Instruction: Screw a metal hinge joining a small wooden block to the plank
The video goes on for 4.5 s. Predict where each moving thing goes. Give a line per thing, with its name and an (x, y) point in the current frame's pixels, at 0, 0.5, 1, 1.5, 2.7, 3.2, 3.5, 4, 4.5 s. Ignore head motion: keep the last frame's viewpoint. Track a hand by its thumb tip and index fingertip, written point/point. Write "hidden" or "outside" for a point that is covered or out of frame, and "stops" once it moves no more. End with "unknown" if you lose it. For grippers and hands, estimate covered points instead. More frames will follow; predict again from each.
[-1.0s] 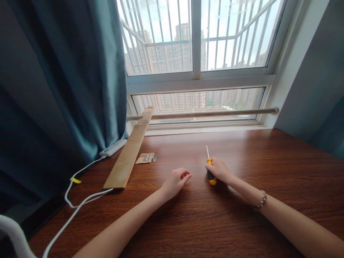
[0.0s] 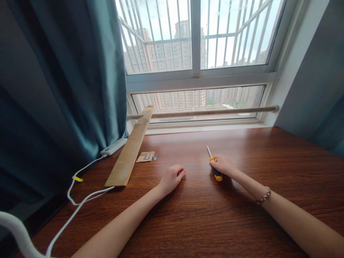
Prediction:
yellow and black screwdriver: (215, 167) (216, 167) (225, 165) stops
left hand: (184, 171)/(185, 175) (184, 171)/(184, 176) (184, 171)/(185, 175) (152, 163)/(154, 163) unknown
right hand: (212, 161)/(213, 165) (213, 163)/(215, 165) (221, 162)/(224, 163) (216, 154)/(225, 157) (157, 156)/(157, 156) (158, 157)/(156, 158) (155, 158)/(155, 161) (154, 158)/(153, 162) (155, 155)/(151, 156)

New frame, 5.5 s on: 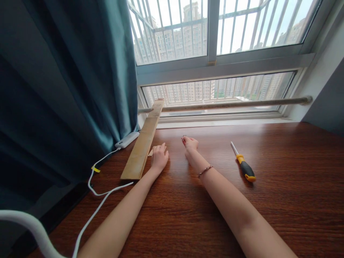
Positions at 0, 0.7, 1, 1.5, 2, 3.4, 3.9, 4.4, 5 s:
long wooden plank: (144, 140) (144, 140) (144, 140) (144, 140) (146, 139) (162, 133) (215, 151) (221, 146) (222, 150)
small wooden block: (155, 150) (172, 152) (186, 157) (181, 161) stops
metal hinge: hidden (170, 151) (184, 156) (179, 160) (176, 161) stops
bunch of dark screws: (184, 138) (257, 153) (258, 153) (260, 154) (262, 155) (267, 156) stops
left hand: (167, 151)/(165, 144) (173, 154)/(167, 152) (190, 161)/(183, 159) (186, 166)/(176, 162) (145, 142)/(136, 142) (153, 143)/(157, 148) unknown
right hand: (182, 136)/(185, 138) (261, 152)/(260, 155) (264, 154)/(260, 156) (266, 155)/(261, 157) (264, 156)/(265, 156) (160, 158)/(163, 155) (231, 179)/(228, 179) (237, 179)/(232, 176) (238, 179)/(233, 179)

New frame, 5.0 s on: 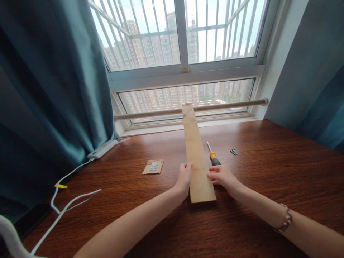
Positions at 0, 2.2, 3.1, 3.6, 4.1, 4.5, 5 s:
small wooden block: (153, 167) (153, 167) (155, 162) (165, 161) (167, 141) (174, 136) (174, 137)
metal hinge: (154, 166) (154, 166) (156, 162) (168, 162) (174, 141) (181, 136) (183, 137)
left hand: (193, 161)/(191, 166) (174, 169)/(176, 161) (153, 171)/(154, 159) (164, 172)/(165, 154) (174, 142)/(177, 143) (181, 136)/(180, 136) (184, 136)/(181, 137)
right hand: (206, 175)/(203, 176) (188, 170)/(181, 159) (182, 173)/(180, 169) (164, 160)/(169, 157) (171, 142)/(172, 141) (189, 134)/(187, 134) (186, 140)/(184, 139)

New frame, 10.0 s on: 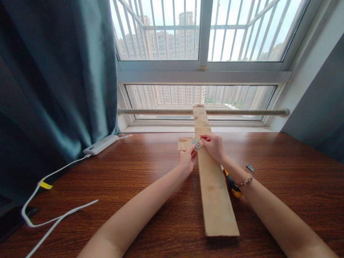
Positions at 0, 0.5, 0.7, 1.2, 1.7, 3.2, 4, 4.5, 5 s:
yellow and black screwdriver: (230, 179) (230, 179) (230, 179) (230, 179) (230, 179) (226, 122) (225, 126) (228, 126) (240, 132)
right hand: (202, 138)/(198, 137) (200, 141)/(193, 140) (200, 139)/(196, 138) (202, 137)/(197, 132) (232, 168)/(226, 171) (220, 123)/(223, 121) (218, 128)/(220, 122) (218, 126)/(224, 127) (232, 134)/(234, 129)

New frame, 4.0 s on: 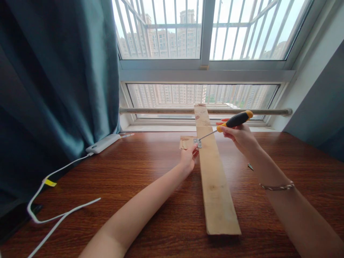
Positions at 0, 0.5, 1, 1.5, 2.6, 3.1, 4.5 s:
yellow and black screwdriver: (228, 125) (230, 126) (244, 132) (233, 174) stops
right hand: (221, 127)/(223, 121) (221, 126)/(226, 126) (234, 133)/(237, 128) (240, 174)/(229, 171) (239, 174)/(229, 172) (248, 162)/(239, 157) (205, 132)/(205, 131)

